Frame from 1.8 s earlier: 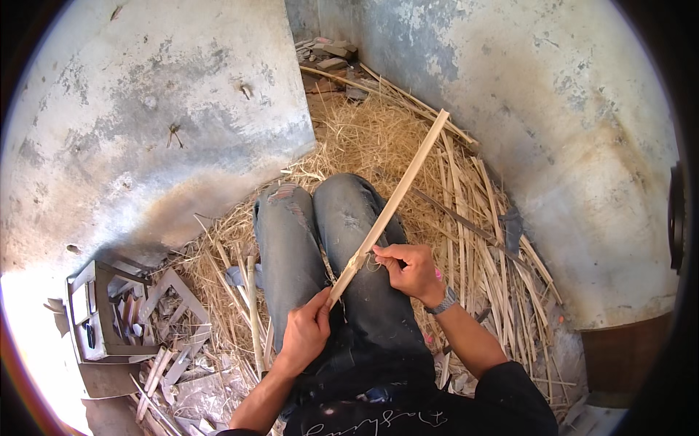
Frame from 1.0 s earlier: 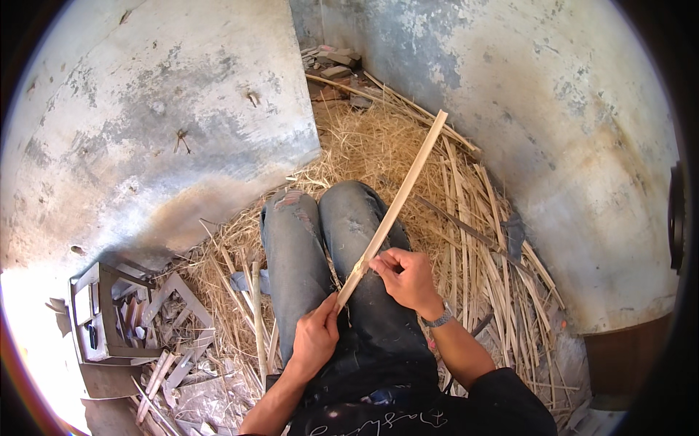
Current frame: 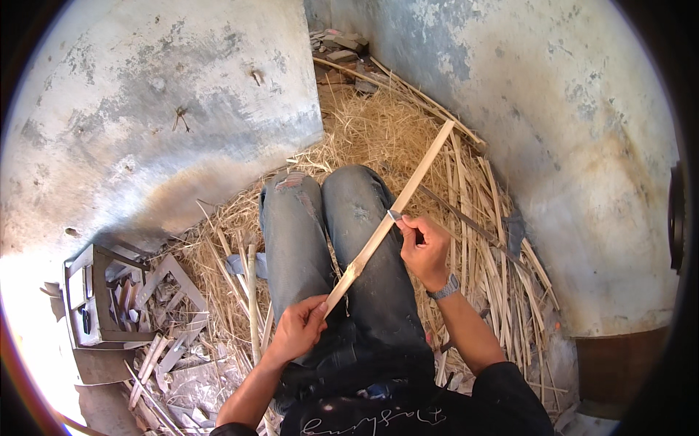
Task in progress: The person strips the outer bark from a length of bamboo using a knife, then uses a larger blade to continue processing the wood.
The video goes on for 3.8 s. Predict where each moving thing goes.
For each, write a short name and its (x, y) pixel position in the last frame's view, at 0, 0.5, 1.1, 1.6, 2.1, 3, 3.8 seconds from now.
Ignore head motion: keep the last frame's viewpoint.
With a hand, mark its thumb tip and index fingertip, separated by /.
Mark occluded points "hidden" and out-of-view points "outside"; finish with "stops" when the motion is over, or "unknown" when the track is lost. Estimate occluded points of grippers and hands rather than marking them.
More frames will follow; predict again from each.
pink-handled knife: (412, 232) (403, 270) (400, 265) (419, 280) (476, 243) (418, 239) (417, 251)
left hand: (325, 305)/(332, 301) (332, 301)/(341, 299) (336, 300)/(339, 292) (336, 298)/(338, 290) (321, 318)/(324, 301) (314, 320)/(317, 302) (337, 298)/(339, 281)
right hand: (402, 221)/(405, 223) (385, 262)/(386, 264) (377, 258)/(391, 267) (394, 271)/(398, 272) (471, 235)/(472, 228) (405, 225)/(408, 229) (399, 243)/(400, 247)

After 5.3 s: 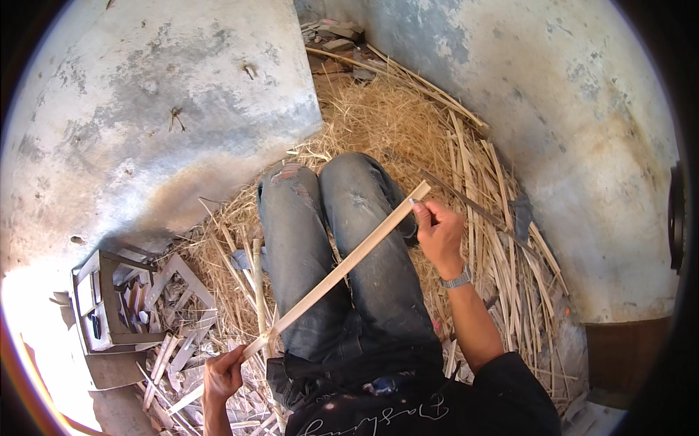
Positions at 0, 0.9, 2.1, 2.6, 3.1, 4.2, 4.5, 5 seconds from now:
long flat bamboo strip: (304, 305) (372, 240) (395, 248) (364, 279) (362, 279) (374, 264) stops
pink-handled knife: (428, 220) (412, 251) (458, 283) (443, 230) (431, 219) (410, 278) (402, 278) (401, 281)
left hand: (240, 356)/(244, 347) (329, 293)/(331, 279) (352, 291)/(359, 289) (321, 330)/(339, 330) (319, 327)/(336, 328) (336, 312)/(353, 312) (336, 315)/(353, 315) (338, 316)/(341, 309)
right hand: (417, 203)/(420, 209) (389, 235)/(394, 239) (434, 288)/(436, 286) (430, 221)/(431, 210) (421, 206)/(419, 206) (401, 252)/(399, 257) (386, 270)/(390, 269) (377, 279)/(384, 283)

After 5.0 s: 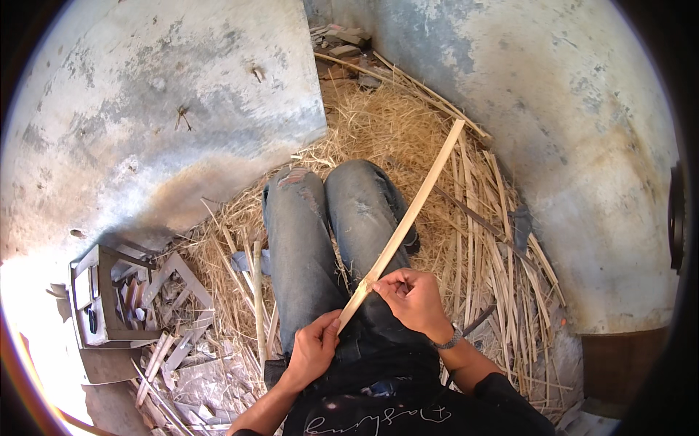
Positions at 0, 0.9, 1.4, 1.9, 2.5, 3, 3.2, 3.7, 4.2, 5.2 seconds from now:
long flat bamboo strip: (375, 274) (349, 289) (357, 284) (362, 276) (363, 274) (360, 282) (356, 283) (350, 287) (341, 294) (332, 310)
pink-handled knife: (401, 289) (447, 256) (448, 261) (409, 267) (402, 264) (413, 242) (428, 216) (424, 217) (399, 252) (430, 189)
left hand: (337, 322)/(340, 315) (302, 338)/(303, 331) (356, 307)/(339, 282) (361, 284)/(362, 288) (359, 285)/(366, 293) (355, 296)/(359, 299) (352, 302)/(353, 302) (341, 310)/(341, 309) (327, 321)/(337, 323) (317, 340)/(321, 337)
right hand: (377, 287)/(384, 291) (456, 210)/(457, 214) (446, 251)/(436, 256) (409, 265)/(418, 278) (391, 259)/(416, 269) (400, 241)/(422, 253) (407, 230)/(428, 242) (409, 218)/(424, 235) (401, 231)/(418, 238) (405, 215)/(431, 232)

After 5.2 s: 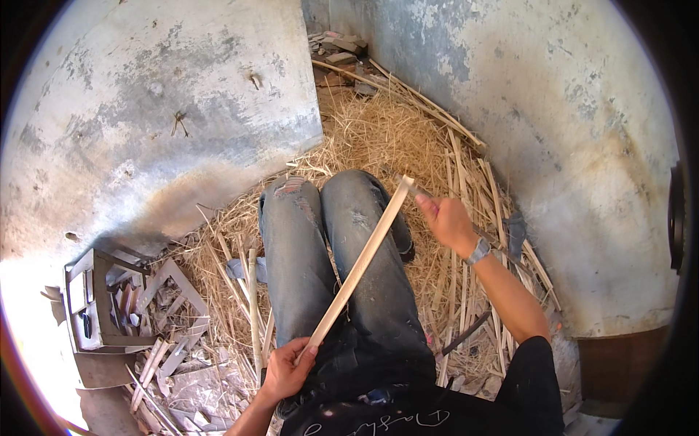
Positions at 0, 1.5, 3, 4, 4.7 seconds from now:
pink-handled knife: (426, 199) (418, 221) (390, 266) (421, 178) (410, 194)
right hand: (402, 225)/(427, 242) (403, 231)/(422, 247) (383, 260)/(413, 270) (408, 183)/(432, 211) (385, 204)/(423, 214)

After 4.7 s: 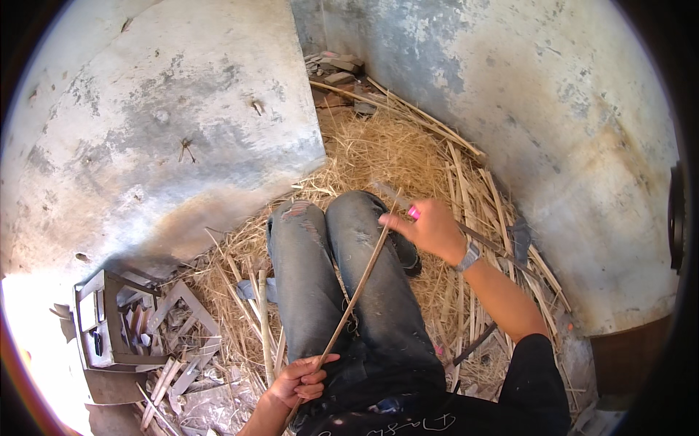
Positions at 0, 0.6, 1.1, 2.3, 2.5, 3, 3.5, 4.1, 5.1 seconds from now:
long flat bamboo strip: (337, 331) (338, 330) (334, 335) (357, 301) (362, 291) (348, 312) (364, 285) (366, 280) (370, 276)
pink-handled knife: (410, 209) (411, 193) (396, 211) (384, 273) (392, 234) (399, 222) (399, 240) (402, 232) (388, 264)
left hand: (313, 359)/(335, 357) (312, 361)/(333, 355) (312, 361)/(332, 354) (345, 310)/(363, 304) (351, 301)/(369, 296) (325, 358)/(337, 344) (349, 330)/(347, 313) (351, 320)/(350, 308) (357, 317)/(351, 297)
right hand: (385, 221)/(424, 227) (413, 197)/(406, 185) (406, 210)/(397, 199) (394, 264)/(381, 247) (397, 251)/(384, 231) (406, 227)/(397, 210) (405, 248)/(394, 227) (400, 252)/(391, 241) (391, 268)/(381, 257)

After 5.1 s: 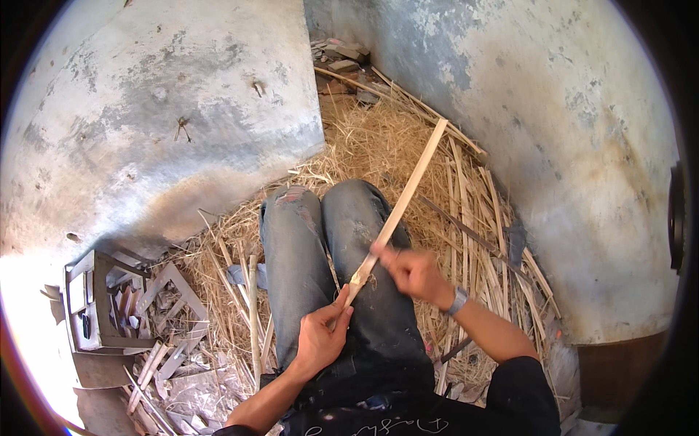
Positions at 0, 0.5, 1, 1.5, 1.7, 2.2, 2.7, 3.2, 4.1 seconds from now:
long flat bamboo strip: (366, 267) (366, 267) (367, 268) (375, 267) (391, 263) (380, 247) stops
pink-handled knife: (384, 256) (399, 255) (376, 294) (446, 252) (419, 240) (408, 260) (392, 239) (456, 165) (441, 172)
left hand: (349, 308)/(345, 288) (349, 308)/(347, 288) (350, 309)/(350, 288) (351, 312)/(355, 291) (360, 313)/(362, 291) (340, 322)/(344, 306) (351, 316)/(352, 301) (353, 316)/(355, 300) (349, 322)/(353, 306)
right hand: (387, 261)/(378, 249) (392, 268)/(391, 238) (376, 295)/(369, 255) (432, 253)/(432, 252) (399, 244)/(398, 237) (397, 255)/(406, 266) (379, 255)/(403, 257) (428, 188)/(450, 194) (431, 186)/(446, 200)

